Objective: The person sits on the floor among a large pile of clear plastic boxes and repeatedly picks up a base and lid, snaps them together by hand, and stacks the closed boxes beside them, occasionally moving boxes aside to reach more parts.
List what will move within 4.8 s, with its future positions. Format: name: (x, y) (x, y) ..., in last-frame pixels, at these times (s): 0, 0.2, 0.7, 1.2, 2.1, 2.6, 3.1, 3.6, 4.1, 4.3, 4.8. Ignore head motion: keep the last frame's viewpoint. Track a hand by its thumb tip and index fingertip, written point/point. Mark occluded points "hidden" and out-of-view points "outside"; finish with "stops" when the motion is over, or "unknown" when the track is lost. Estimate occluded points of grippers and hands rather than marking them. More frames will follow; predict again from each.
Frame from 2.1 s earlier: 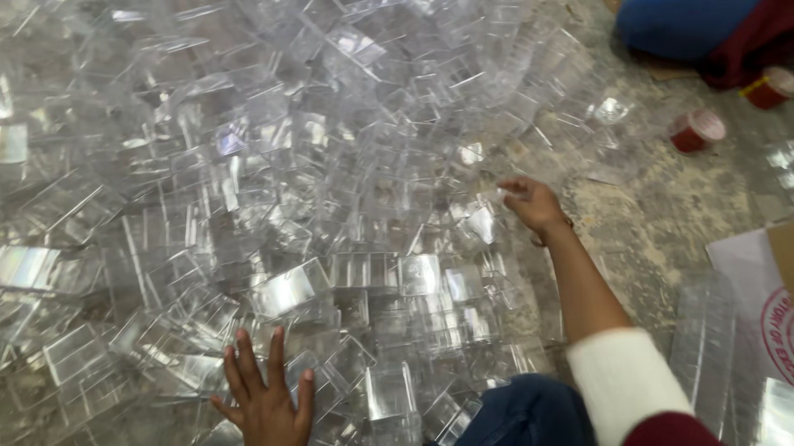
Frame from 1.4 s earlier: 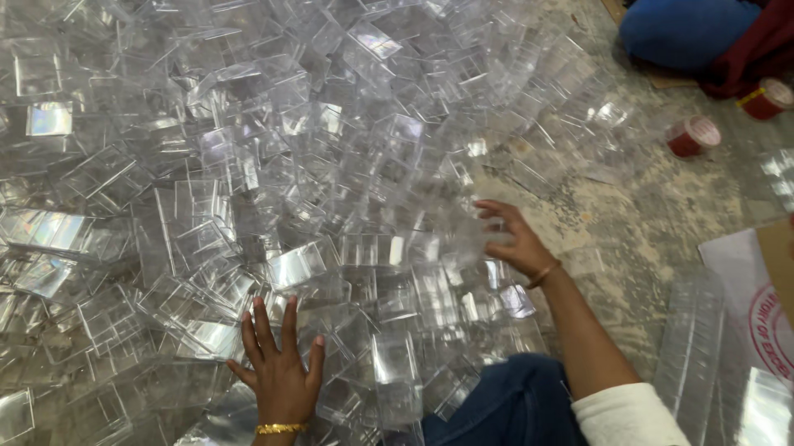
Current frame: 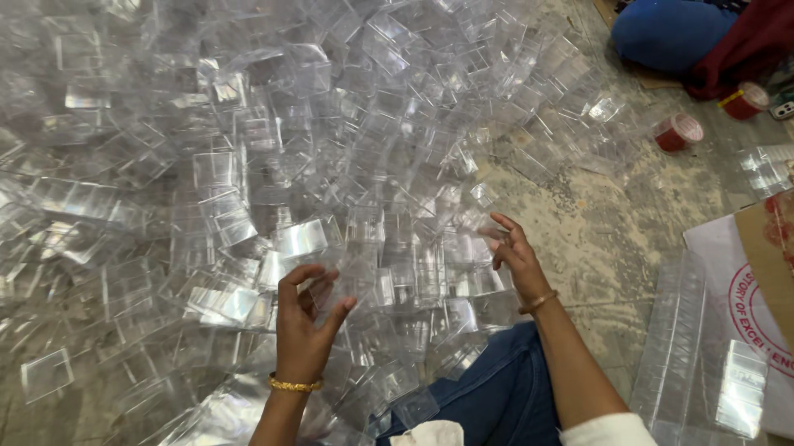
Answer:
clear plastic box stack, built up into a long column: (469, 242) (464, 262) (447, 254) (472, 276) (425, 329) (458, 326) (422, 345) (399, 368) (395, 365) (387, 366) (383, 360)
small clear plastic box: (333, 282) (326, 277) (352, 284) (371, 291) hidden hidden hidden hidden hidden hidden hidden
left hand: (353, 300)/(321, 268) (324, 284)/(296, 251) (321, 286)/(329, 272) (361, 296)/(384, 294) (408, 348)/(394, 343) (305, 300)/(295, 258) (392, 336)/(406, 305) (389, 337)/(407, 323) (387, 327)/(402, 319) (359, 319)/(390, 308) (347, 311)/(377, 290)
right hand: (490, 240)/(490, 210) (483, 258)/(472, 238) (451, 256)/(463, 270) (461, 285)/(487, 248) (415, 355)/(431, 296) (447, 359)/(449, 334) (443, 330)/(429, 327) (391, 370)/(396, 382) (382, 386)/(395, 339) (371, 409)/(407, 329) (372, 411)/(408, 330)

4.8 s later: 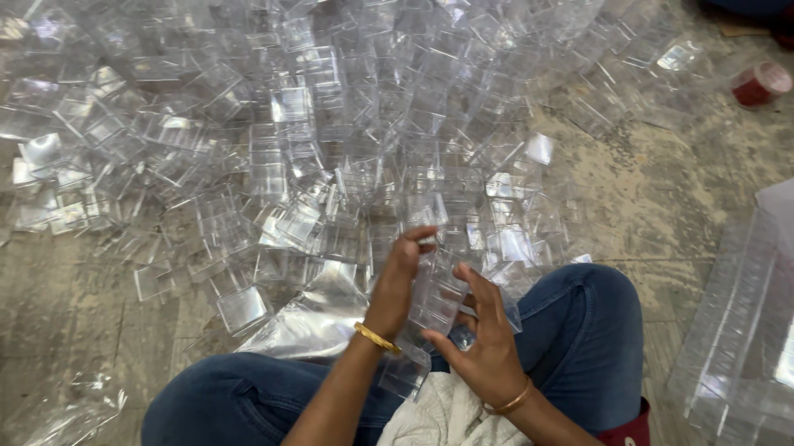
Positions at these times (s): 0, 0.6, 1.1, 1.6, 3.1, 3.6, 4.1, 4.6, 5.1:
clear plastic box stack, built up into a long column: (439, 291) (448, 320) (468, 333) (573, 352) (698, 337) (643, 407) (630, 427) (669, 416) (660, 402)
short stack of clear plastic boxes: hidden (760, 412) (760, 412) (760, 412) (760, 412) (760, 412) (710, 368) (700, 379) hidden
shiny stack of clear plastic boxes: outside outside outside outside outside outside outside outside (776, 350)
left hand: (408, 242)/(433, 229) (288, 211)/(291, 202) (428, 272)/(439, 258) (514, 243)/(508, 240) (565, 401)/(582, 341) (658, 395)/(625, 312) (659, 400)/(651, 341) (672, 392)/(667, 351) (658, 380)/(654, 338)
right hand: (427, 338)/(464, 265) (428, 354)/(469, 280) (453, 368)/(497, 298) (549, 383)/(617, 330) (666, 341)/(715, 317) (685, 397)/(642, 362) (738, 393)/(753, 366) (789, 401)/(726, 339) (736, 345)/outside

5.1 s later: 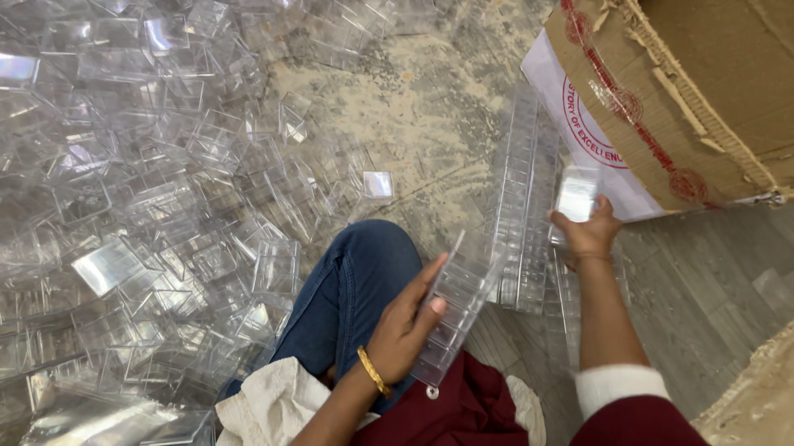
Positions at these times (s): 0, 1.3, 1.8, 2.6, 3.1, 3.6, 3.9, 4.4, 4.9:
clear plastic box stack, built up into a long column: (454, 316) (404, 328) (467, 272) (388, 145) (465, 205) (431, 199) (398, 221) (350, 219) (367, 210)
shiny stack of clear plastic boxes: (576, 198) (509, 210) (544, 187) hidden hidden hidden hidden hidden hidden
medium stack of clear plastic boxes: (564, 310) (564, 310) (538, 319) (489, 335) (470, 379) hidden hidden hidden hidden
left hand: (441, 299)/(440, 255) (397, 342)/(403, 279) (420, 332)/(405, 264) (417, 276)/(377, 189) (463, 301)/(427, 203) (445, 283)/(423, 200) (408, 286)/(371, 188) (376, 287)/(345, 205) (363, 294)/(369, 211)
right hand: (548, 208)/(603, 190) (504, 263)/(519, 203) (544, 279)/(528, 220) (507, 375)/(512, 303) (477, 404)/(482, 329) (489, 393)/(492, 322) (484, 419)/(481, 340) (483, 412)/(486, 331) (486, 410)/(483, 332)

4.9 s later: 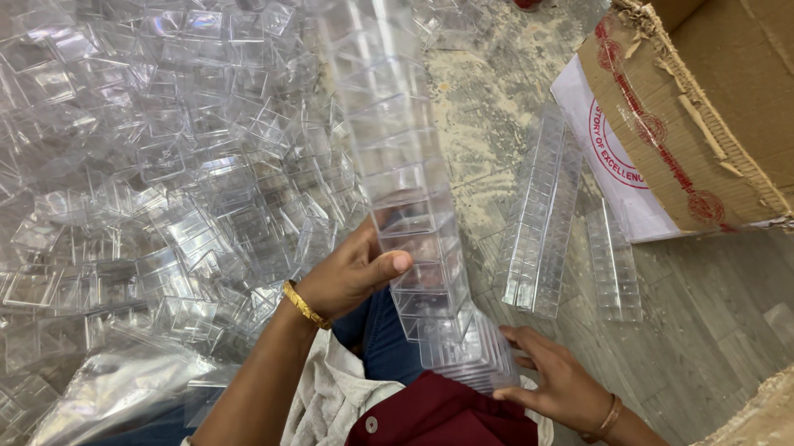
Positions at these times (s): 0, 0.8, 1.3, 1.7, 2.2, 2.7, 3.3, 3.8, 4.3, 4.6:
clear plastic box stack, built up into a long column: (403, 198) (436, 214) (600, 200) (555, 217) (554, 202) (552, 210) (557, 213) (558, 221) (559, 225) (559, 241)
left hand: (407, 259)/(407, 198) (454, 275)/(431, 193) (495, 303)/(496, 253) (484, 314)/(495, 280) (484, 317)/(493, 294) (519, 389)/(535, 370) (517, 351)/(518, 334) (505, 340)/(499, 324) (529, 351)/(518, 307) (541, 370)/(519, 330)
right hand: (495, 396)/(496, 325) (489, 410)/(486, 338) (542, 355)/(583, 331) (526, 301)/(574, 297) (518, 285)/(574, 274) (566, 117)/(588, 98) (521, 104)/(538, 95) (515, 109)/(533, 97) (529, 103)/(542, 99) (524, 120)/(538, 123)

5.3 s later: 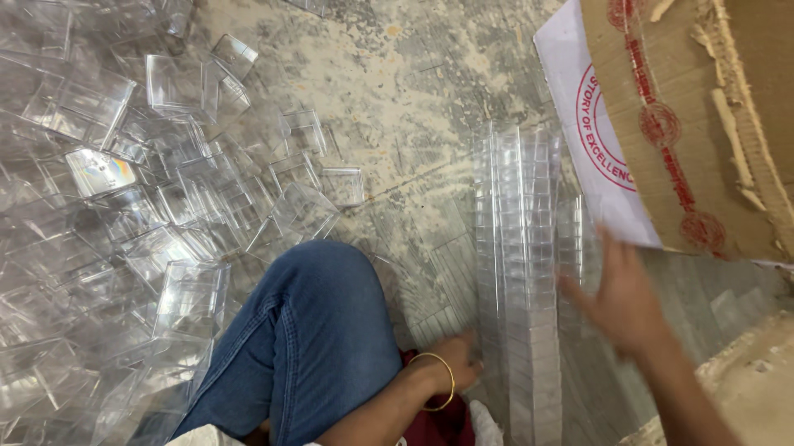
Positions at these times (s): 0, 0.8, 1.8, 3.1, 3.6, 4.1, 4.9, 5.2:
half-length stack of clear plastic boxes: (572, 248) (572, 248) (572, 248) (594, 263) (549, 297) (551, 296) (573, 310) (551, 307)
left hand: (482, 367)/(474, 336) (476, 353)/(474, 331) (472, 390)/(474, 369) (460, 376)/(463, 348) (465, 394)/(463, 344) outside/(465, 428) (461, 387)/(464, 341) (458, 386)/(477, 343)
right hand: (561, 281)/(606, 225) (515, 364)/(561, 331) (542, 130)/(564, 94) (570, 307)/(601, 288) (537, 334)/(559, 304) (535, 338)/(557, 300) (561, 374)/(579, 338) (550, 365)/(563, 331)

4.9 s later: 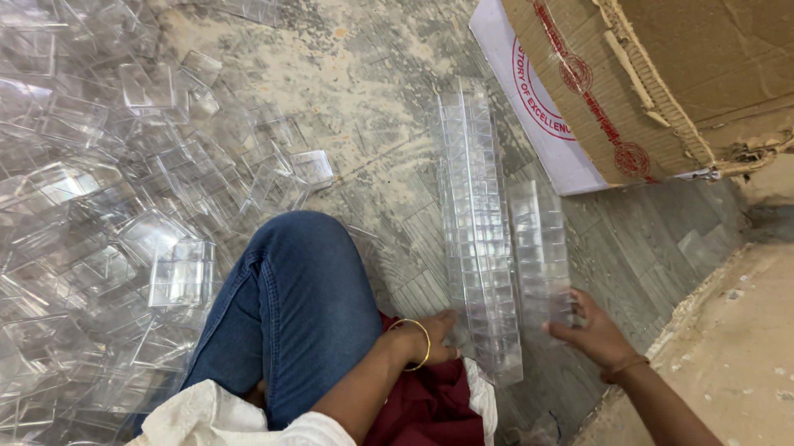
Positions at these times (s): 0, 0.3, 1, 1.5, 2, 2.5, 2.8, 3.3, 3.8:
clear plastic box stack, built up into a long column: (488, 238) (488, 238) (488, 238) (485, 235) (507, 230) (505, 225) (505, 225) (507, 222) (504, 206)
half-length stack of clear plastic boxes: (542, 258) (523, 260) (520, 257) (520, 257) (549, 253) (556, 254) stops
long column of clear plastic boxes: (459, 211) (459, 211) (459, 211) (458, 221) (470, 234) (459, 276) stops
long column of clear plastic boxes: (475, 211) (475, 211) (475, 211) (475, 222) (488, 235) (479, 302) stops
left hand: (454, 353)/(453, 313) (451, 353)/(466, 313) (450, 311)/(464, 278) (419, 267)/(419, 225) (420, 267)/(423, 228) (424, 269)/(427, 229) (423, 270)/(428, 231) (425, 273)/(431, 241) (426, 270)/(431, 240)
right hand: (544, 325)/(559, 292) (534, 320)/(544, 289) (487, 381)/(472, 377) (414, 258)/(443, 224) (437, 292)/(454, 261) (486, 336)/(493, 312) (488, 332)/(490, 313) (599, 324)/(563, 317) (597, 294)/(558, 278)

